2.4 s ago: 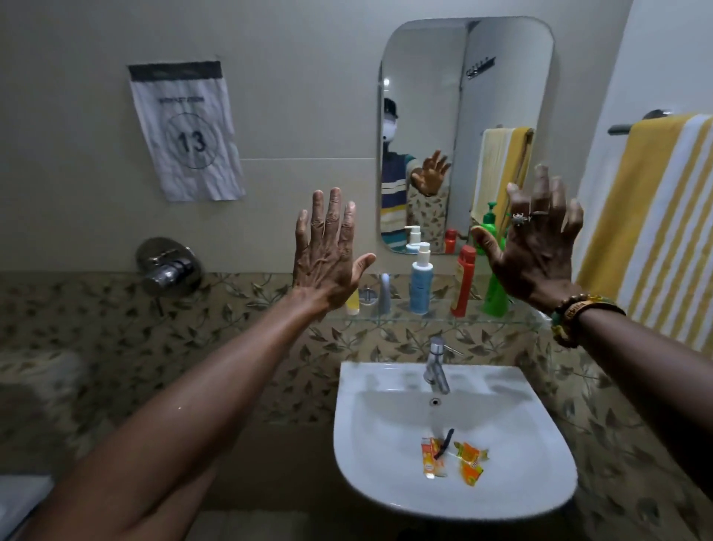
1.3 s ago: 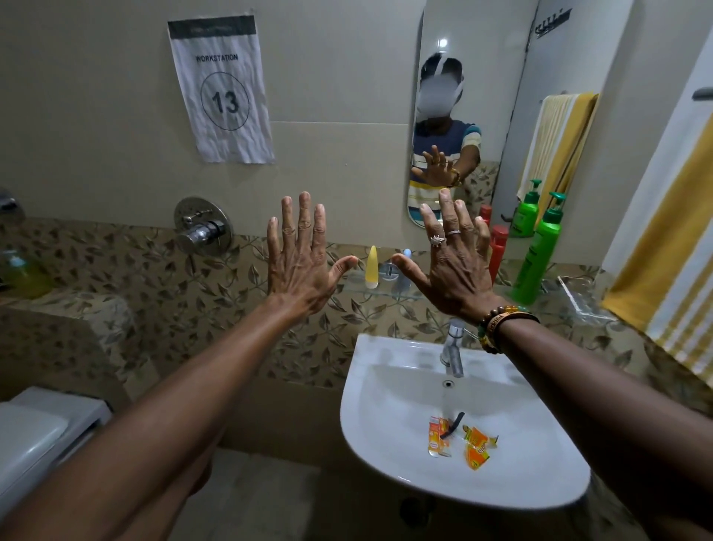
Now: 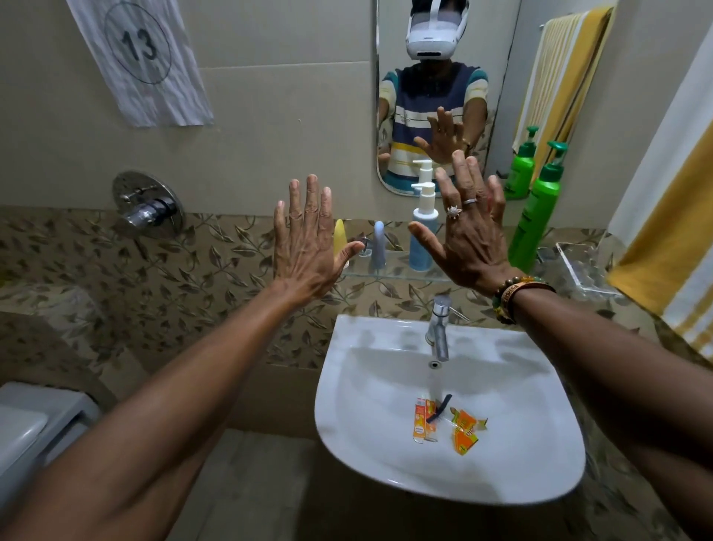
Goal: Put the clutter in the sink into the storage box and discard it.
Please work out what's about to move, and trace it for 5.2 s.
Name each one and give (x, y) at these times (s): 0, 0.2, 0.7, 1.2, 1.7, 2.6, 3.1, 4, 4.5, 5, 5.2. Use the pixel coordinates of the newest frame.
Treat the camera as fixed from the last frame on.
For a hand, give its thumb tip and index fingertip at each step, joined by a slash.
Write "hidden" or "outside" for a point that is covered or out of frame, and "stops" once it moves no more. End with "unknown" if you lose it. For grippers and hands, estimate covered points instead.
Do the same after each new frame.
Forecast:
left hand: (360, 241)/(320, 188) (354, 237)/(315, 187) (411, 225)/(388, 174) (482, 230)/(469, 174) (476, 225)/(461, 171) (414, 228)/(392, 176) (447, 293)/(432, 240) (425, 383)/(427, 359) (446, 402)/(438, 393) (440, 404)/(433, 396) (441, 411)/(435, 399)
right hand: (414, 218)/(442, 171) (407, 220)/(433, 174) (469, 211)/(507, 163) (577, 216)/(637, 172) (562, 216)/(616, 172) (486, 222)/(525, 179) (512, 288)/(548, 251) (456, 370)/(475, 352) (463, 381)/(476, 365) (451, 398)/(460, 383) (459, 416)/(464, 399)

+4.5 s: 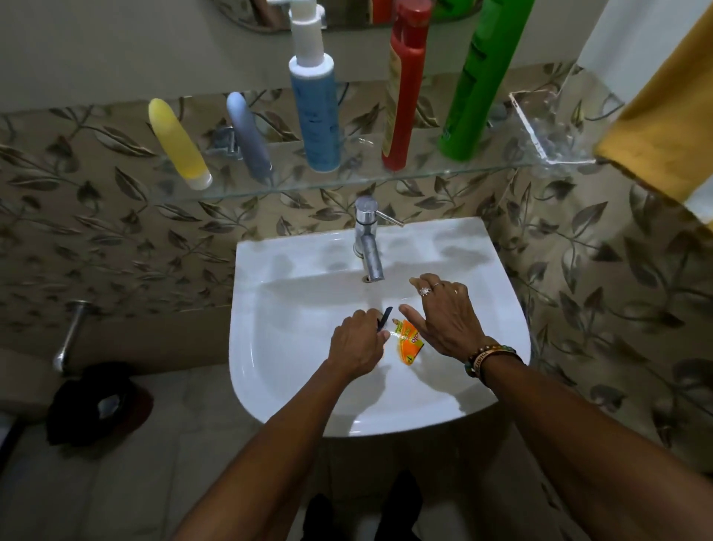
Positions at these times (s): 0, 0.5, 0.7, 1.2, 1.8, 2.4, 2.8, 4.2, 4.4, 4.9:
torn orange-yellow wrapper with black strip: (408, 338) (408, 338) (400, 337) (405, 340) (425, 296) (493, 209) (591, 93) (560, 130) (561, 122) (558, 132)
left hand: (387, 330)/(376, 319) (380, 326)/(372, 317) (383, 332)/(374, 318) (389, 338)/(373, 331) (413, 301)/(412, 302) (494, 224)/(505, 214) (569, 142)/(586, 111) (543, 99)/(549, 94) (548, 103)/(554, 100) (479, 156)/(485, 161)
right hand: (404, 304)/(416, 279) (392, 317)/(399, 295) (402, 330)/(405, 308) (424, 332)/(419, 326) (438, 283)/(434, 284) (505, 212)/(484, 209) (609, 105)/(590, 98) (603, 98)/(591, 91) (601, 86)/(581, 86) (507, 164)/(491, 165)

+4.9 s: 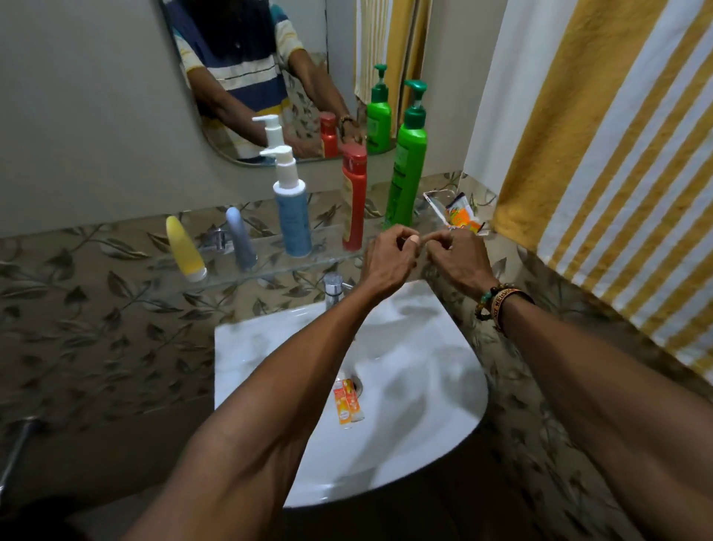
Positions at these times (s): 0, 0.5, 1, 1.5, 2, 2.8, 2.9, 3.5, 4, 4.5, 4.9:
flattened orange and white carton: (348, 400) (348, 400) (341, 400) (345, 399) (344, 398) (388, 362) (402, 359) (456, 233) (471, 189) (465, 186) (463, 207)
left hand: (412, 236)/(416, 239) (338, 319)/(342, 321) (316, 386)/(312, 387) (335, 395)/(334, 403) (330, 402)/(336, 398) (381, 371)/(380, 368) (396, 367)/(394, 365) (447, 250)/(445, 239) (457, 205)/(461, 190) (457, 199)/(463, 182) (447, 196)/(458, 183)
right hand: (431, 239)/(421, 241) (360, 326)/(361, 335) (341, 386)/(344, 392) (344, 399)/(348, 394) (343, 399)/(338, 390) (396, 363)/(393, 355) (411, 362)/(408, 352) (461, 241)/(465, 223) (484, 193)/(480, 179) (468, 188)/(466, 183) (493, 200)/(489, 187)

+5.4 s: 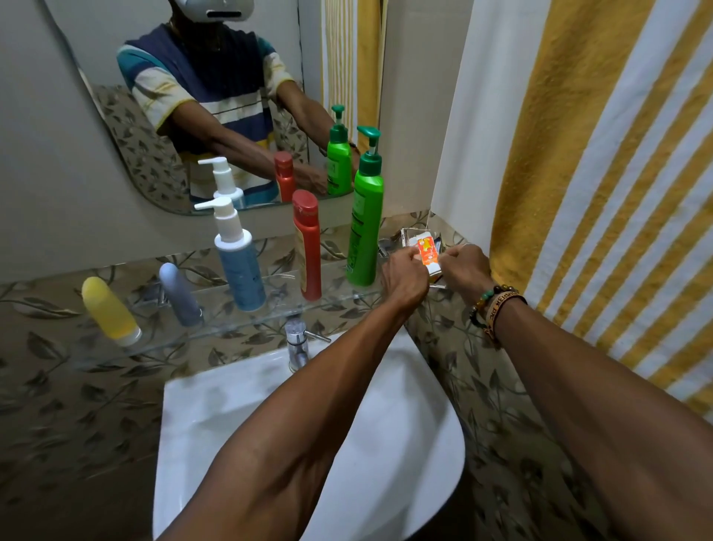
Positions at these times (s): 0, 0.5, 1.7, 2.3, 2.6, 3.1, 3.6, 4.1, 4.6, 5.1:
torn orange-yellow wrapper with black strip: hidden hidden (362, 292) (217, 277) (201, 288) (187, 288) (37, 352) outside hidden hidden
flattened orange and white carton: (427, 254) (427, 254) (370, 264) (225, 236) (209, 251) (199, 255) (46, 303) outside hidden hidden
clear plastic storage box: (423, 255) (424, 257) (356, 278) (211, 253) (200, 269) (187, 272) (6, 337) outside hidden hidden
left hand: (412, 260)/(417, 249) (413, 269)/(417, 260) (341, 239)/(350, 261) (179, 223)/(188, 241) (166, 238)/(181, 258) (152, 248)/(163, 258) outside outside unknown
right hand: (450, 262)/(440, 270) (442, 264)/(439, 269) (370, 279)/(374, 264) (229, 243)/(243, 212) (213, 255)/(232, 217) (207, 261)/(228, 219) (49, 314)/(82, 263) outside unknown

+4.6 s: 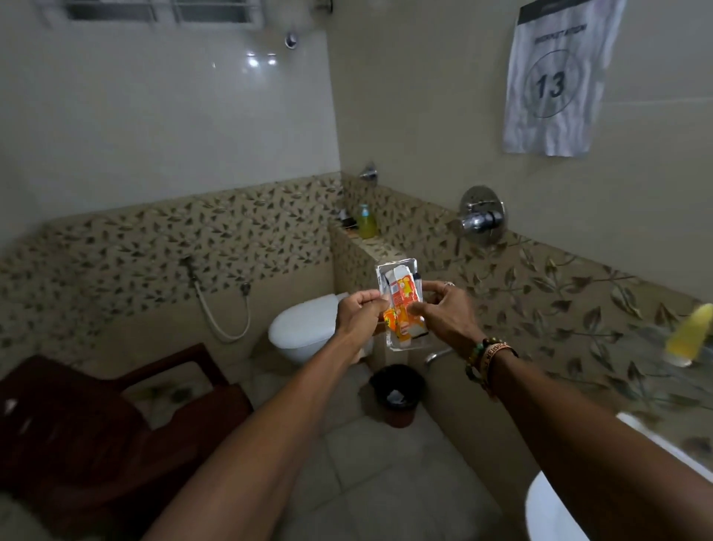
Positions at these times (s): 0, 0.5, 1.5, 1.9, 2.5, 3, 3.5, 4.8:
torn orange-yellow wrapper with black strip: (396, 320) (274, 346) (215, 363) (245, 351) (233, 326) (228, 312) (243, 286) (247, 256)
flattened orange and white carton: (403, 300) (281, 325) (218, 340) (247, 329) (235, 307) (230, 295) (245, 272) (248, 245)
clear plastic storage box: (402, 305) (280, 329) (218, 346) (248, 336) (235, 312) (231, 300) (245, 275) (248, 247)
left hand: (388, 299)/(385, 297) (264, 326)/(263, 321) (202, 343)/(198, 340) (235, 332)/(230, 329) (222, 308)/(219, 304) (219, 297)/(215, 293) (235, 274)/(231, 272) (241, 246)/(237, 245)
right hand: (411, 309)/(414, 289) (283, 331)/(291, 312) (231, 337)/(229, 331) (260, 327)/(257, 321) (246, 305)/(246, 302) (240, 295)/(241, 292) (254, 271)/(253, 271) (254, 245)/(253, 244)

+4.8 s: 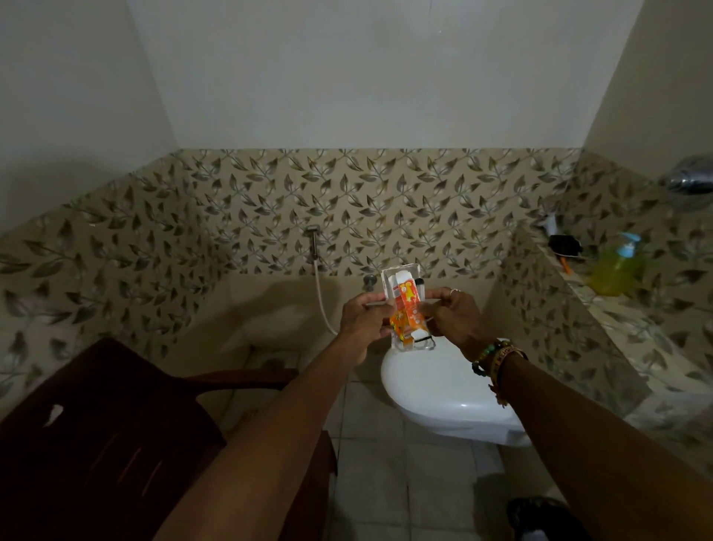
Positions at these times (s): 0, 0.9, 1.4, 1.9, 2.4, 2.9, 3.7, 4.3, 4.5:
torn orange-yellow wrapper with black strip: (401, 325) (423, 276) (556, 291) (696, 345) outside outside outside outside outside
flattened orange and white carton: (409, 302) (432, 259) (578, 276) outside outside outside outside outside outside
clear plastic storage box: (408, 308) (430, 263) (573, 280) outside outside outside outside outside outside
left hand: (396, 304)/(389, 297) (421, 258)/(417, 253) (561, 271)/(560, 266) outside/(707, 314) outside outside outside outside outside
right hand: (421, 307)/(419, 300) (440, 265)/(441, 259) (584, 283)/(588, 274) outside outside outside outside outside outside

